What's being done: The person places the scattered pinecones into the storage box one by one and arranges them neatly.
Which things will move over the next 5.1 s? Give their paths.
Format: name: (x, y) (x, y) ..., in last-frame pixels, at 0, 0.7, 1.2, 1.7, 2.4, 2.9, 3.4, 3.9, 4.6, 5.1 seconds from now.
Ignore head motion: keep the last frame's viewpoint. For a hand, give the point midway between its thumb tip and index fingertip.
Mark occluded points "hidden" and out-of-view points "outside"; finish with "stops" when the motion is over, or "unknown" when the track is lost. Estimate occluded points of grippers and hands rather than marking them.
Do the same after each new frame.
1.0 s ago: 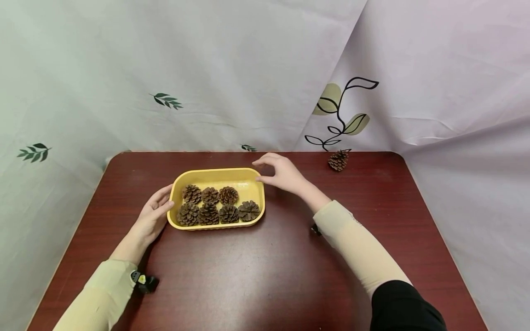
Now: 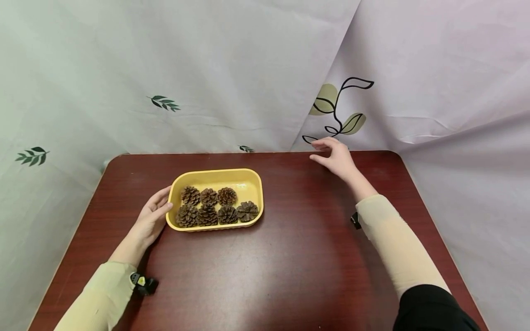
brown pinecone: hidden (335, 162) (335, 161) (336, 161) (331, 162) (315, 161) (294, 163) (271, 169) (251, 178) (247, 184)
right hand: (309, 150) (340, 150) (342, 157) (340, 157) (335, 158) (319, 157) (297, 160) (272, 167) (251, 176) (245, 182)

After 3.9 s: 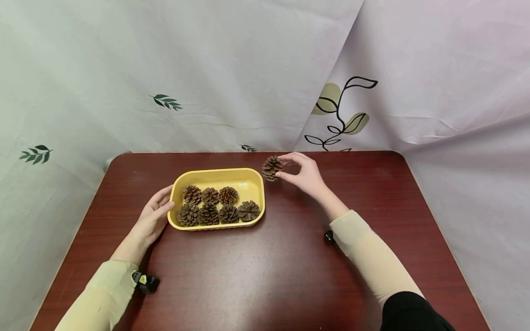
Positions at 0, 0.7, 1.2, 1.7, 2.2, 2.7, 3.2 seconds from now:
brown pinecone: (272, 168) (253, 178) (249, 183) (248, 187) (248, 189) stops
right hand: (274, 166) (253, 176) (247, 181) (245, 185) (243, 188) stops

